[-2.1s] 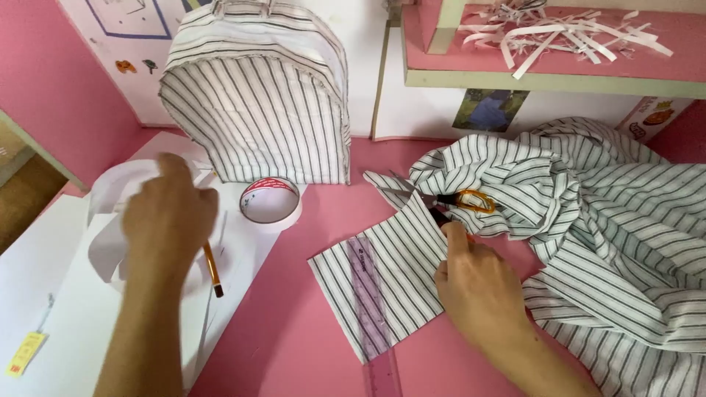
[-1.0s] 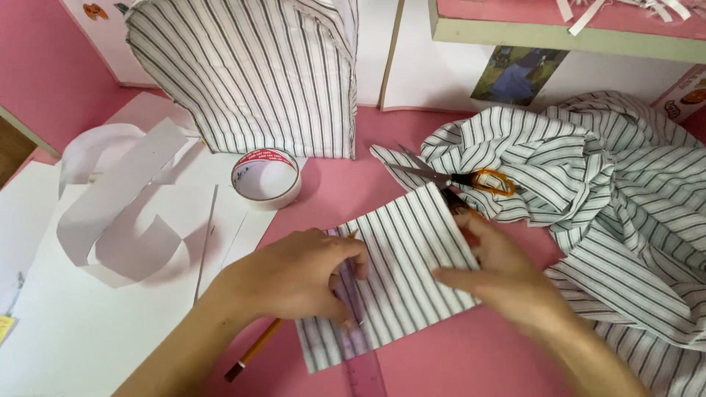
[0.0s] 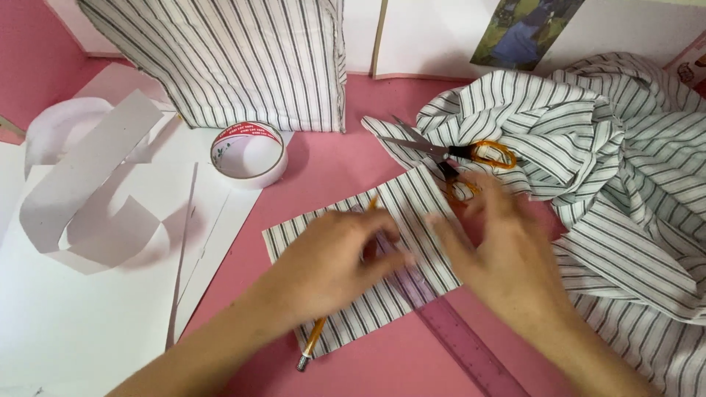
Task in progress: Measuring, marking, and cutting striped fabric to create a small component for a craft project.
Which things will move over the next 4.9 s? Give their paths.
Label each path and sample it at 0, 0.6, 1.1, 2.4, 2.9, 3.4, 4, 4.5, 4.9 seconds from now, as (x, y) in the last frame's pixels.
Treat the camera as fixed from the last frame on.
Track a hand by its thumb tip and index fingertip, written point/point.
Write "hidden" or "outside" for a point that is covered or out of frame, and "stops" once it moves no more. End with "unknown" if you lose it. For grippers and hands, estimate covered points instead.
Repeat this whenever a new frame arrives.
orange pencil: (336, 285) (563, 203) (511, 238) (549, 257) (554, 256) (556, 274) (546, 276) (522, 282) (500, 280)
translucent purple ruler: (432, 314) (433, 304) (423, 296) (431, 295) (430, 297) (429, 299) (424, 299) (424, 297) (392, 302)
small striped fabric rectangle: (362, 262) (371, 256) stops
left hand: (417, 262)/(399, 252) (431, 247)/(411, 165) (437, 295)/(404, 227) (462, 318)/(416, 220) (461, 314)/(415, 220) (462, 314)/(418, 219) (460, 313)/(414, 222) (453, 314)/(410, 222) (420, 257)/(398, 155)
right hand: (433, 218)/(461, 177) (520, 174)/(488, 173) (457, 248)/(480, 239) (496, 213)/(467, 228) (460, 227)/(470, 266) (456, 235)/(479, 270) (491, 215)/(469, 227) (449, 250)/(493, 252) (441, 260)/(483, 260)

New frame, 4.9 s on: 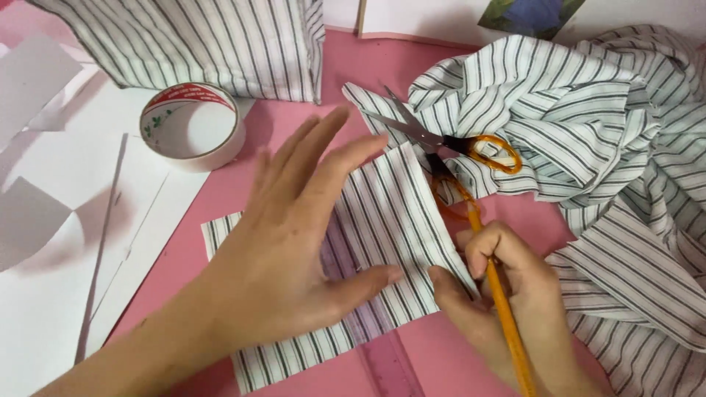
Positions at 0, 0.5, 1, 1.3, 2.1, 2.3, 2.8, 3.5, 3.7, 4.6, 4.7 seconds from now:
orange pencil: (502, 309) (489, 311) (441, 327) (432, 325) (436, 320) (439, 323) (444, 324) (544, 238) (521, 272) (523, 265) (525, 261)
translucent purple ruler: (366, 320) (342, 320) (341, 326) (339, 329) (342, 332) (342, 332) (343, 330) stops
small striped fabric rectangle: (340, 262) (329, 271) (319, 269) stops
left hand: (404, 279)/(382, 142) (384, 249)/(358, 118) (379, 260)/(380, 146) (375, 258)/(381, 153) (381, 262)/(392, 162) (377, 261)/(380, 153) (381, 261)/(369, 141) (383, 255)/(373, 144) stops
right hand: (429, 274)/(483, 283) (413, 284)/(462, 273) (399, 282)/(446, 301) (409, 279)/(449, 292) (409, 271)/(450, 282) (410, 270)/(453, 282) (412, 270)/(455, 278) (541, 205)/(525, 199) (441, 230)/(437, 240) (414, 231)/(428, 265) (416, 230)/(431, 261)

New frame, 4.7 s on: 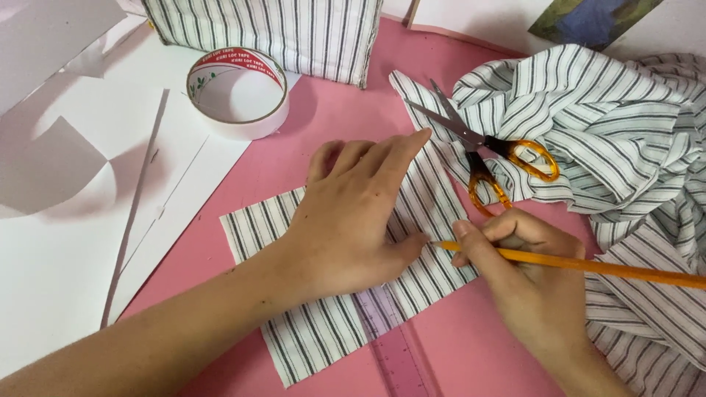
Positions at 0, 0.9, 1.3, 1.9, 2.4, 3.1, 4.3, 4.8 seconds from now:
orange pencil: (574, 265) (527, 319) (591, 302) (597, 309) (600, 354) (647, 305) (499, 309) (495, 301)
translucent purple ruler: (378, 311) (342, 303) (388, 296) (419, 301) (422, 303) (415, 303) (346, 212) (344, 208)
small striped fabric rectangle: (355, 253) (355, 258) (362, 252) (362, 252) (362, 252) (362, 252) (377, 253) (401, 239)
left hand: (422, 240)/(423, 132) (358, 234)/(374, 195) (415, 346)/(406, 204) (440, 360)/(431, 206) (443, 360)/(431, 208) (424, 359)/(441, 198) (374, 204)/(393, 119) (380, 189)/(392, 117)
right hand: (458, 224)/(471, 256) (458, 258)/(434, 263) (546, 226)/(489, 234) (452, 253)/(490, 297) (453, 266)/(493, 305) (564, 222)/(508, 230) (443, 286)/(512, 272) (475, 261)/(519, 291)

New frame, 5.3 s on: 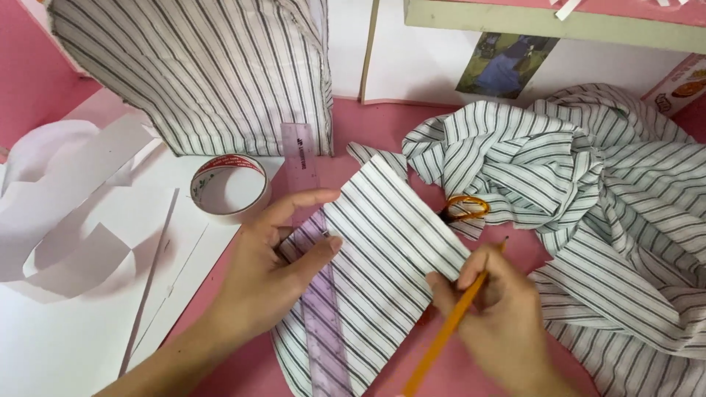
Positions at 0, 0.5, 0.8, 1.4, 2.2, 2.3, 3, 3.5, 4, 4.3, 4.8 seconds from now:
orange pencil: (455, 318) (459, 336) (454, 324) (491, 284) (496, 278) (504, 270) (474, 290) (424, 320) (419, 317) (431, 314) (429, 311)
translucent purple ruler: (317, 262) (317, 252) (323, 266) (335, 270) (321, 264) (330, 271) (292, 260) (232, 313) stops
small striped fabric rectangle: (366, 276) (374, 232) (370, 242) (388, 235) (378, 229) (383, 228) (391, 304) (363, 346) (376, 350) (372, 358) (360, 363)
left hand: (340, 242)/(342, 201) (326, 223)/(332, 182) (339, 240)/(344, 171) (366, 285)/(397, 260) (364, 286)/(392, 256) (371, 288)/(395, 251) (325, 242)/(328, 184) (402, 323)/(411, 252) (391, 281)/(396, 272) (402, 300)/(397, 302) (386, 303)/(345, 313)
right hand: (430, 282)/(467, 292) (416, 296)/(460, 295) (422, 294)/(462, 282) (456, 260)/(496, 260) (459, 258)/(499, 268) (467, 250)/(510, 264) (453, 278)/(483, 265) (415, 308)/(447, 289) (413, 302)/(458, 281) (415, 302)/(460, 299) (408, 309)/(455, 298)

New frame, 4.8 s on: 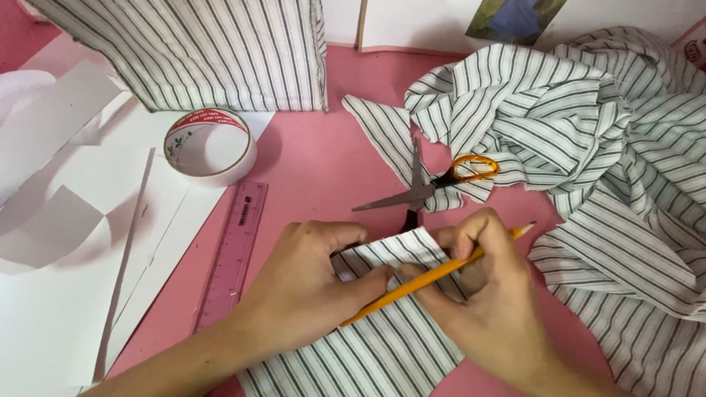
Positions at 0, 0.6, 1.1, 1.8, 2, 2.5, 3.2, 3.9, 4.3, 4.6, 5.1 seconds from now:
orange pencil: (430, 278) (432, 313) (432, 312) (435, 304) (433, 303) (427, 289) (429, 281) (557, 260) (545, 294) (521, 292) (521, 295)
small striped fabric rectangle: (355, 334) (339, 338) (339, 337) (340, 335) (339, 332) (353, 324) (356, 326) (354, 329) (345, 326) (335, 330) (336, 328)
left hand: (383, 270)/(338, 282) (372, 275)/(354, 293) (385, 280)/(399, 265) (386, 287)/(336, 289) (377, 288)/(380, 288) (390, 297)/(378, 305) (395, 295)/(365, 309) (385, 292)/(397, 288) (368, 281)/(378, 287) (368, 275)/(386, 283) (367, 278)/(371, 289)
right hand: (407, 277)/(461, 264) (408, 278)/(458, 300) (409, 274)/(465, 293) (413, 271)/(468, 280) (414, 267)/(465, 269) (416, 251)/(465, 251) (413, 249)/(463, 248) (487, 207)/(482, 223) (487, 249)/(441, 272) (400, 264)/(421, 289) (400, 256)/(426, 292)

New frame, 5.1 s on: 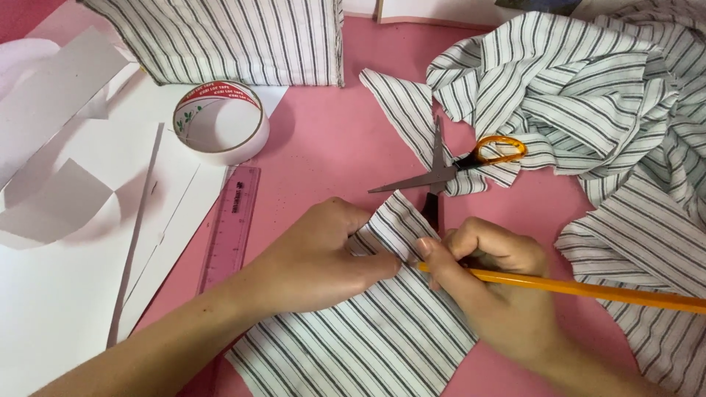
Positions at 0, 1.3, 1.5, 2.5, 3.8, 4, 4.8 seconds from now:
orange pencil: (563, 287) (569, 285) (570, 284) (525, 296) (547, 302) (535, 306) (532, 308)
small striped fabric rectangle: (357, 315) (360, 316) (359, 316) (361, 302) (371, 311) (379, 320) (390, 328)
left hand: (390, 264)/(394, 276) (390, 264)/(393, 273) (391, 263)/(386, 275) (390, 235)/(399, 238) (414, 259)/(440, 229) (420, 245)/(437, 240) (409, 259)/(421, 255)
right hand: (426, 242)/(454, 280) (430, 239)/(460, 274) (426, 241)/(457, 276) (441, 258)/(457, 244) (441, 240)/(436, 230) (429, 255)/(423, 251) (426, 264)/(431, 242)

